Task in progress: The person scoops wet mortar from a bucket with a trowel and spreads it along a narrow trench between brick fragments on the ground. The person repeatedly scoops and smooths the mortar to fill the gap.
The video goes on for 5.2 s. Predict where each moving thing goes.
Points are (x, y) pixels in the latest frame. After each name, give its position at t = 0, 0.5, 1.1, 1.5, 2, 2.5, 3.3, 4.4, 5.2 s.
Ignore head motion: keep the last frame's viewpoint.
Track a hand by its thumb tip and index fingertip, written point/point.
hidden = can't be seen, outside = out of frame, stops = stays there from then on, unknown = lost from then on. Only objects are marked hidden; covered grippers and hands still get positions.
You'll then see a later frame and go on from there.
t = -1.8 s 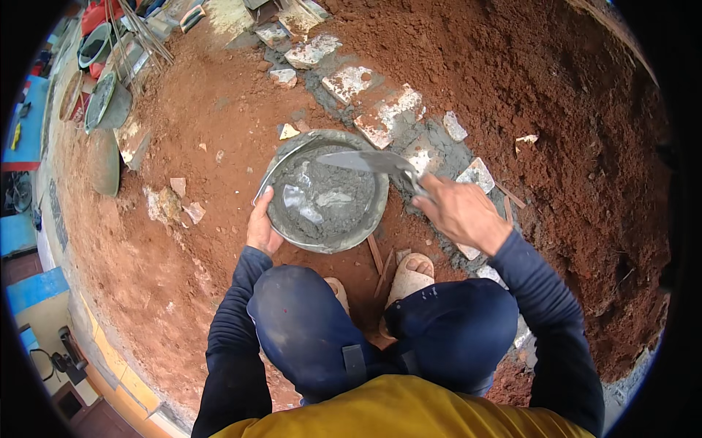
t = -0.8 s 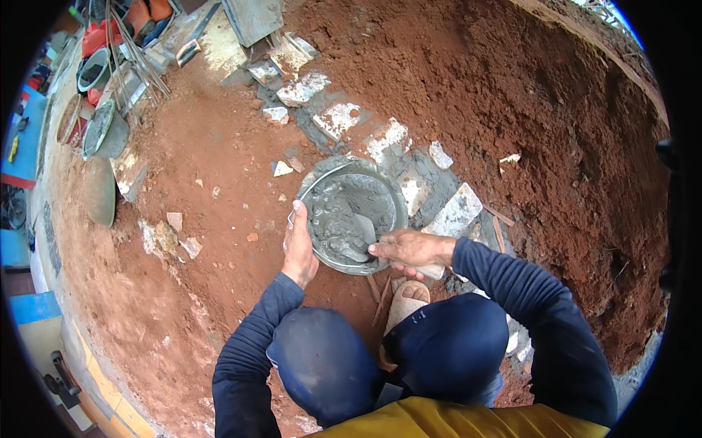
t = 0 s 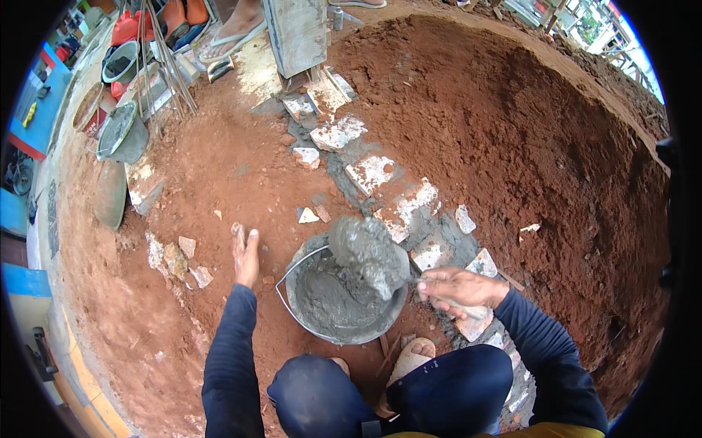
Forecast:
mortar bucket with wire handle: (347, 291) (347, 291) (347, 291) (347, 291) (347, 291) (347, 291) (355, 278) (353, 281) (349, 286)
masonry trowel: (393, 269) (342, 107) (342, 110) (337, 108) (329, 109) (337, 115) (386, 271) (393, 286) (371, 121)
left hand: (262, 236)/(252, 234) (290, 242)/(247, 214) (289, 246)/(247, 215) unknown
right hand: (420, 285)/(427, 301) (350, 121)/(352, 131) (346, 134)/(357, 130) (340, 132)/(351, 133) (336, 116)/(337, 133) (344, 122)/(345, 139) (411, 292)/(421, 275) (418, 293)/(430, 311) (374, 147)/(385, 145)

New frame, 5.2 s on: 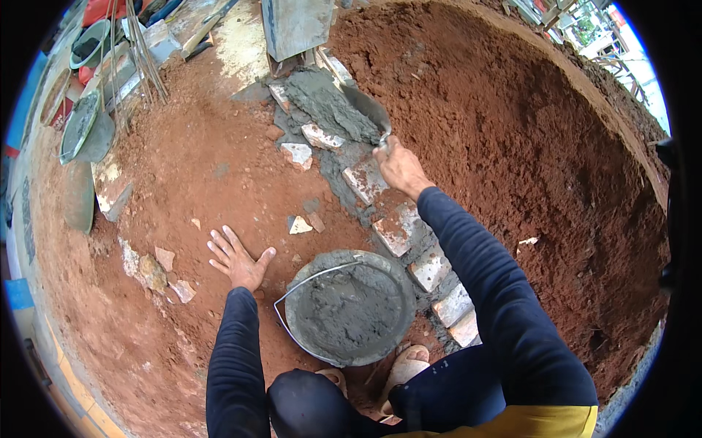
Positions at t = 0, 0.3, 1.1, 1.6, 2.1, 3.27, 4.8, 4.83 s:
mortar bucket with wire handle: (350, 308) (350, 308) (350, 308) (350, 308) (350, 308) (359, 297) (373, 315) (370, 315)
masonry trowel: (375, 117) (348, 118) (329, 93) (345, 112) (372, 136) (394, 279) (396, 346) (396, 346)
right hand: (378, 149)/(388, 146) (353, 126)/(352, 145) (334, 99)/(335, 116) (356, 119)/(363, 136) (392, 147)/(393, 166) (422, 297)/(428, 279) (411, 356)/(417, 363) (413, 354)/(419, 362)

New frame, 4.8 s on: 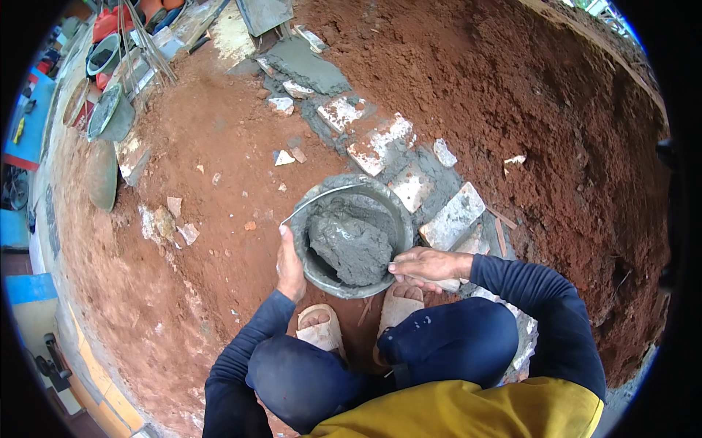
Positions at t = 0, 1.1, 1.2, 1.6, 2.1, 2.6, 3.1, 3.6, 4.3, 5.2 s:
mortar bucket with wire handle: (352, 237) (337, 247) (337, 247) (337, 247) (337, 247) (337, 247) (336, 246) (368, 234) (380, 247) (334, 246)
masonry trowel: (373, 258) (345, 106) (347, 104) (351, 113) (370, 120) (334, 94) (373, 185) (396, 251) (391, 279) (390, 141)
left hand: (281, 228)/(306, 221) (275, 257)/(245, 242) stops
right hand: (391, 267)/(402, 282) (348, 118)/(347, 130) (349, 112)/(346, 125) (358, 119)/(350, 132) (381, 128)/(373, 143) (345, 103)/(339, 118) (417, 214)/(417, 200) (411, 262)/(416, 249) (406, 294)/(409, 300) (398, 164)/(398, 166)

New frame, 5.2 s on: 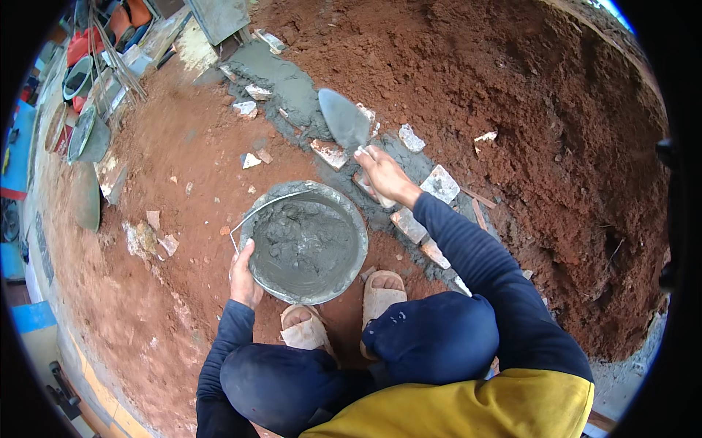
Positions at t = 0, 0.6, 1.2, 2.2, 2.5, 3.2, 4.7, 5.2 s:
mortar bucket with wire handle: (304, 242) (314, 241) (289, 221) (278, 216) (265, 211) (263, 214) stops
masonry trowel: (351, 131) (352, 133) (297, 206) (300, 242) (327, 220) (415, 169) (366, 147) (384, 175)
left hand: (250, 244)/(257, 234) (265, 239)/(268, 227) (262, 196)/(267, 187) (235, 199)/(241, 196) (208, 192)/(223, 191) (204, 198)/(217, 196) (206, 209)/(216, 206) (207, 208)/(217, 203)
right hand: (361, 154)/(363, 156) (361, 150)/(364, 160) (334, 229)/(333, 220) (308, 258)/(319, 269) (353, 231)/(359, 246) (416, 193)/(408, 209) (363, 152)/(359, 168) (385, 183)/(381, 198)

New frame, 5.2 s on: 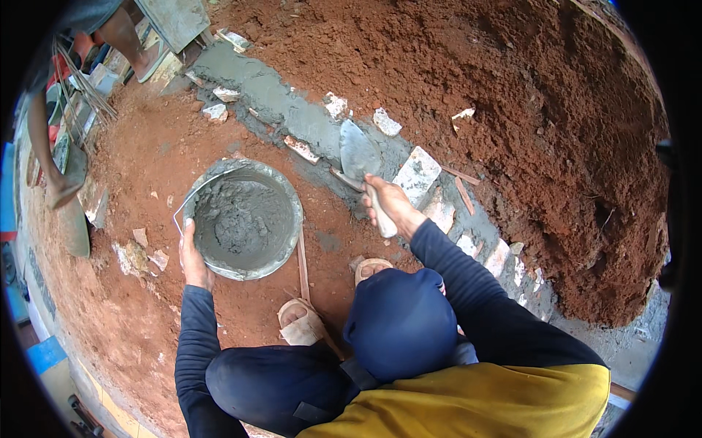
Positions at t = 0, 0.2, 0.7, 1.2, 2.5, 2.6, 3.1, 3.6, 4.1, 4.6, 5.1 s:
mortar bucket with wire handle: (242, 219) (246, 214) (250, 213) (276, 223) (252, 217) (253, 216) (258, 217) (264, 218) (272, 217) (271, 219) (283, 224)
masonry trowel: (361, 164) (340, 146) (385, 182) (295, 181) (414, 200) (421, 210) (355, 172) (275, 205) (287, 199) (270, 224) (301, 246)
left hand: (189, 220)/(198, 213) (192, 216)/(203, 207) (196, 212)/(207, 201) (248, 205)/(245, 190) (197, 208)/(207, 199) (197, 208)/(206, 200) (205, 208)/(214, 198) (218, 193)/(224, 184) (237, 188)/(239, 178) (242, 189)/(248, 180) (268, 202)/(270, 186)
right hand: (363, 172)/(361, 187) (348, 160)/(345, 176) (396, 201)/(391, 213) (317, 198)/(320, 185) (423, 229)/(418, 232) (427, 234)/(416, 243) (368, 202)/(356, 213) (310, 212)/(309, 203) (322, 213)/(327, 210) (301, 229)/(302, 221) (309, 252)/(330, 263)

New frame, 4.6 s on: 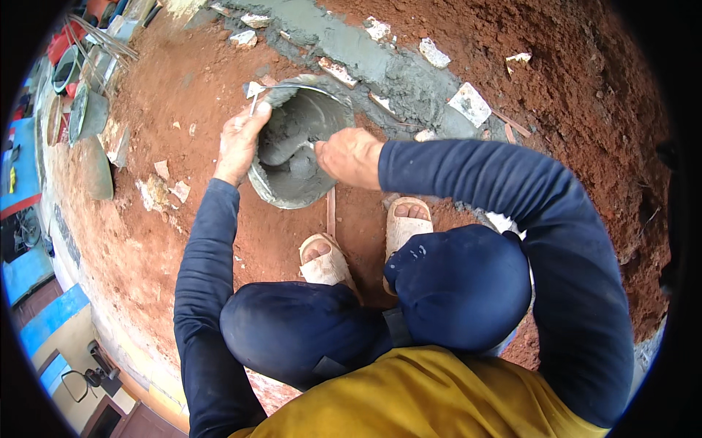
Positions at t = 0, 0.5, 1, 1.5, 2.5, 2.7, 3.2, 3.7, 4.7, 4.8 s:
mortar bucket with wire handle: (297, 142) (309, 147) (287, 139) (280, 138) (292, 135) (285, 138) (284, 133) (290, 135) (307, 146) (308, 146)
masonry trowel: (296, 148) (331, 176) (354, 172) (484, 152) (327, 119) (299, 142) (322, 113) (277, 122) (325, 152) (327, 158)
left hand: (265, 107)/(274, 100) (294, 120)/(298, 106) (228, 120)/(241, 114) (214, 126)/(229, 118) (235, 110)/(247, 103) (233, 108)/(245, 104) (225, 94)/(236, 101) (246, 90)/(256, 92) (289, 108)/(292, 98) (287, 111)/(289, 100)
right hand: (332, 156)/(333, 147) (338, 182)/(361, 197) (373, 185)/(385, 211) (482, 193)/(489, 196) (363, 145)/(366, 133) (335, 150)/(336, 143) (340, 135)/(353, 135) (332, 128)/(328, 115) (341, 160)/(355, 160) (336, 166)/(354, 171)

